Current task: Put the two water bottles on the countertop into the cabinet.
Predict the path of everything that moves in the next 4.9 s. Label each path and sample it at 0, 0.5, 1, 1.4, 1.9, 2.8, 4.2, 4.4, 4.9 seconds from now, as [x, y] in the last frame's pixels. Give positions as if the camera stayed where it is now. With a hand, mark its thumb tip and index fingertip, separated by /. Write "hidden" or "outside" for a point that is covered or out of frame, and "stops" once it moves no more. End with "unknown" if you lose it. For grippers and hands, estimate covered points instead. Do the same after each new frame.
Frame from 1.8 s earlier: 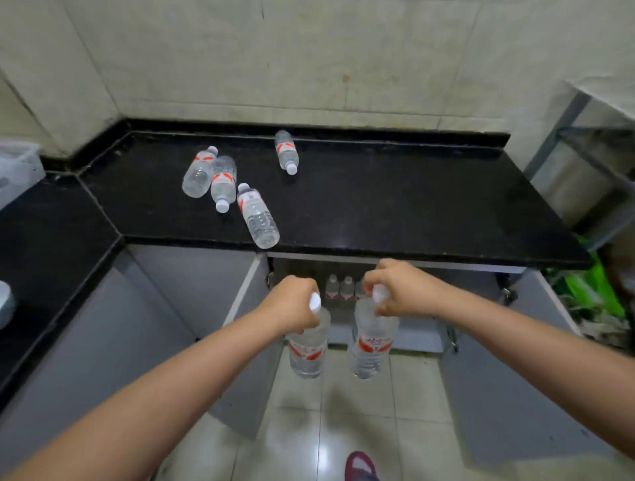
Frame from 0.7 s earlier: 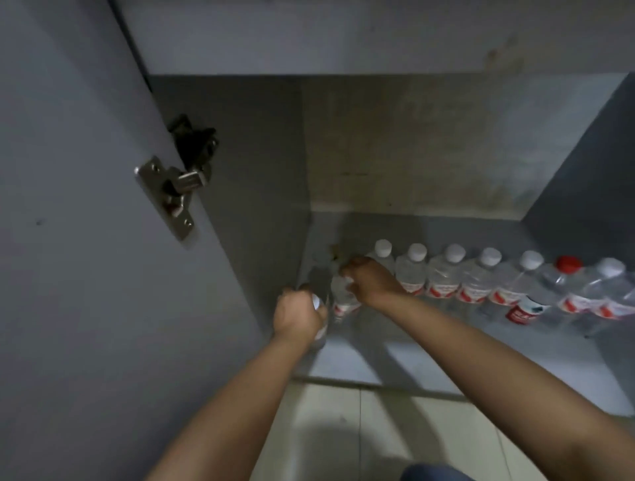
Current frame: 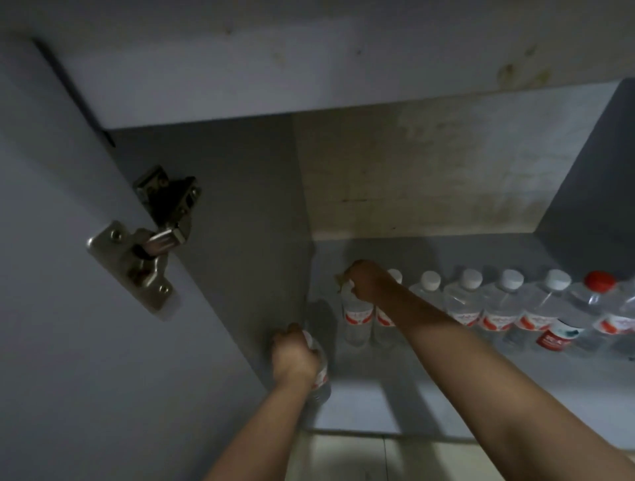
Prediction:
clear water bottle with red and white label: [316, 372] [331, 324] [327, 318] stops
clear water bottle with red and white label: [357, 313] [357, 317] [357, 316] [358, 316] [382, 313] stops
left hand: [308, 342]/[296, 334] [327, 288]/[317, 281] [330, 284]/[318, 274] [323, 290]/[316, 278] [339, 338]/[335, 312] unknown
right hand: [353, 282]/[346, 271] [358, 287]/[342, 260] [356, 284]/[340, 262] [358, 291]/[341, 261] [384, 314]/[365, 290] unknown

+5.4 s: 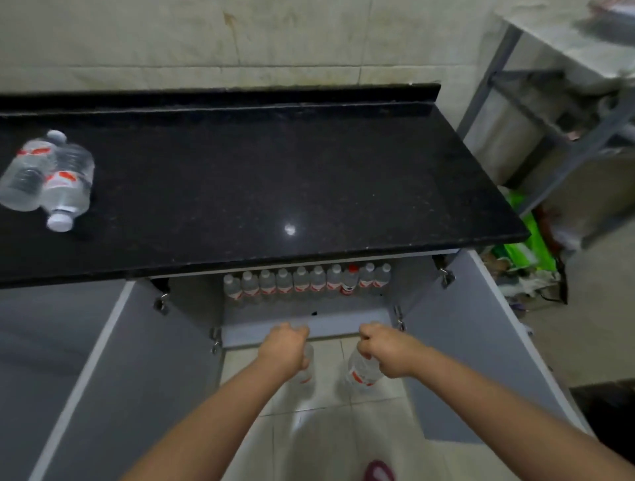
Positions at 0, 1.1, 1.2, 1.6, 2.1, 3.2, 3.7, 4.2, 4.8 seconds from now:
clear water bottle with red and white label: [304, 365] [343, 320] [343, 319] [344, 318] [344, 318] [373, 298] [376, 292] [376, 292] hidden
clear water bottle with red and white label: [364, 367] [383, 301] [383, 299] [384, 299] [383, 297] [383, 297] [393, 292] [393, 292] hidden
left hand: [302, 355]/[299, 333] [344, 314]/[342, 301] [343, 314]/[341, 300] [345, 312]/[340, 297] [346, 309]/[341, 296] [378, 287]/[372, 274] [348, 306]/[347, 291] [281, 377]/[262, 353] outside
right hand: [385, 353]/[370, 350] [381, 284]/[381, 278] [384, 284]/[383, 277] [383, 289]/[384, 278] [387, 282]/[388, 275] [391, 295]/[389, 288] [372, 330]/[373, 325] [322, 372]/[313, 343] [41, 403]/[52, 343]

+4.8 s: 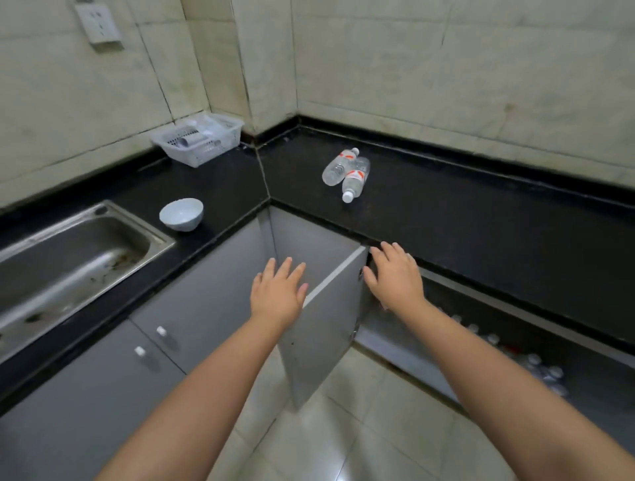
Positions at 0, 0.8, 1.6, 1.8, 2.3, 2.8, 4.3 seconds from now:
clear water bottle with red and white label: [339, 167] [339, 167] [341, 166] [336, 178] [328, 199] [331, 186] [463, 355]
clear water bottle with red and white label: [355, 178] [355, 173] [363, 175] [363, 176] [363, 176] [367, 168] [497, 379]
left hand: [305, 280]/[302, 257] [318, 183]/[316, 175] [344, 179]/[335, 170] [341, 194]/[331, 183] [344, 171]/[335, 170] [345, 158]/[341, 155] [464, 352]/[460, 343]
right hand: [366, 267]/[374, 246] [339, 196]/[346, 187] [353, 214]/[361, 194] [355, 215]/[361, 195] [353, 217]/[359, 202] [369, 208]/[369, 194] [507, 381]/[502, 371]

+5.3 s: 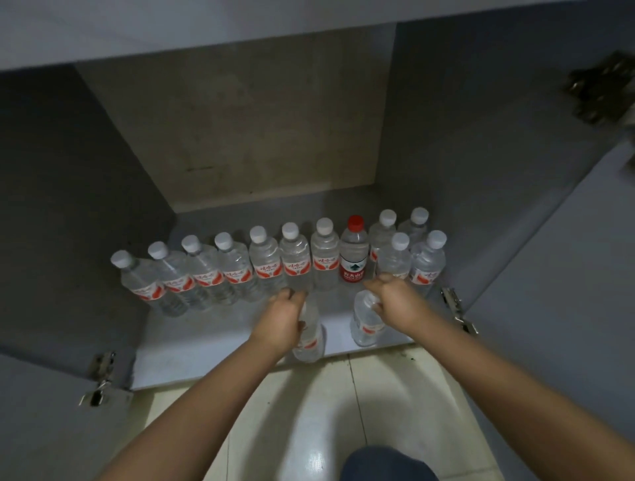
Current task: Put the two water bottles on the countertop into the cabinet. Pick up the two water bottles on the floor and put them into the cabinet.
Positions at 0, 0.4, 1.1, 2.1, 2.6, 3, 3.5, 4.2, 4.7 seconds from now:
clear water bottle with red and white label: [308, 332] [299, 333] [319, 300] [318, 274] stops
clear water bottle with red and white label: [368, 319] [352, 281] [361, 280] [362, 266] stops
left hand: [302, 320]/[304, 285] [293, 313]/[287, 292] [321, 277]/[313, 262] [258, 293]/[259, 269] unknown
right hand: [376, 302]/[361, 281] [356, 263]/[354, 250] [361, 250]/[357, 238] [309, 288]/[305, 263] unknown

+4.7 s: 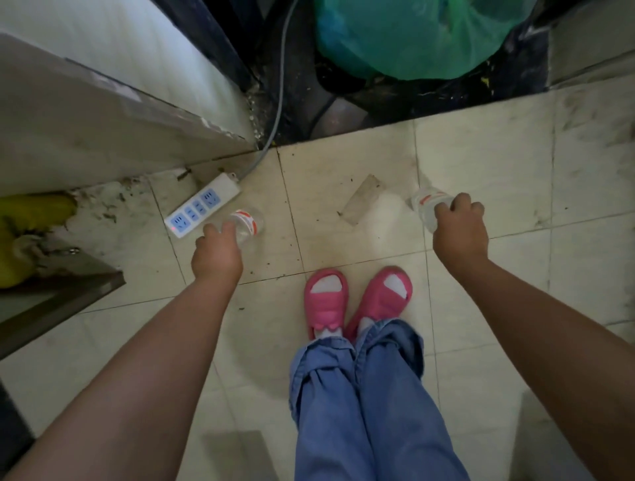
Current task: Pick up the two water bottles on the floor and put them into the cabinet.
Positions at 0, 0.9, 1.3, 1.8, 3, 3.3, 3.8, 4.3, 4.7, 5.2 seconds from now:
clear water bottle with red and white label: [241, 226] outside outside outside outside outside outside outside outside outside
clear water bottle with red and white label: [433, 207] [533, 323] outside hidden outside outside outside outside outside outside
left hand: [234, 250]/[226, 229] [622, 344]/[615, 304] outside outside outside outside outside outside outside outside
right hand: [458, 232]/[450, 214] outside outside outside outside outside outside outside outside outside

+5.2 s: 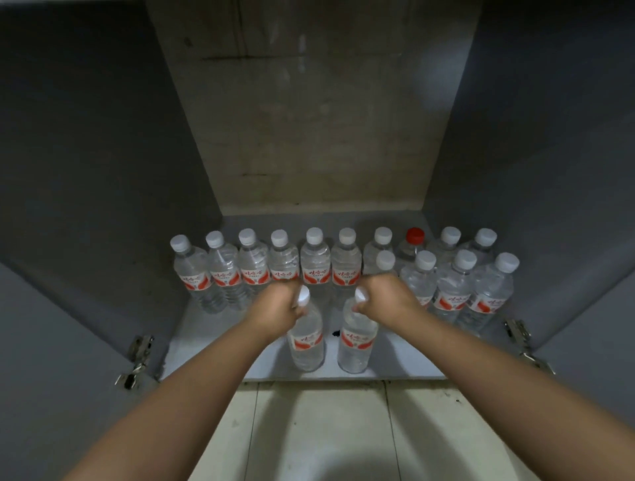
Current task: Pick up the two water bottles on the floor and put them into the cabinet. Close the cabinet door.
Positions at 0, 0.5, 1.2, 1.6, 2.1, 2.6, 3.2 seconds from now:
clear water bottle with red and white label: [306, 334] [317, 299] [315, 285] stops
clear water bottle with red and white label: [357, 334] [345, 297] [349, 284] stops
gray cabinet door: [55, 372] [55, 372] [55, 372] [55, 372] [55, 372] [55, 372] outside
left hand: [308, 304]/[302, 285] [316, 274]/[315, 261] [309, 276]/[313, 251] [471, 264]/[430, 229] unknown
right hand: [353, 304]/[358, 291] [346, 265]/[347, 259] [364, 276]/[359, 261] [567, 240]/[536, 194] unknown

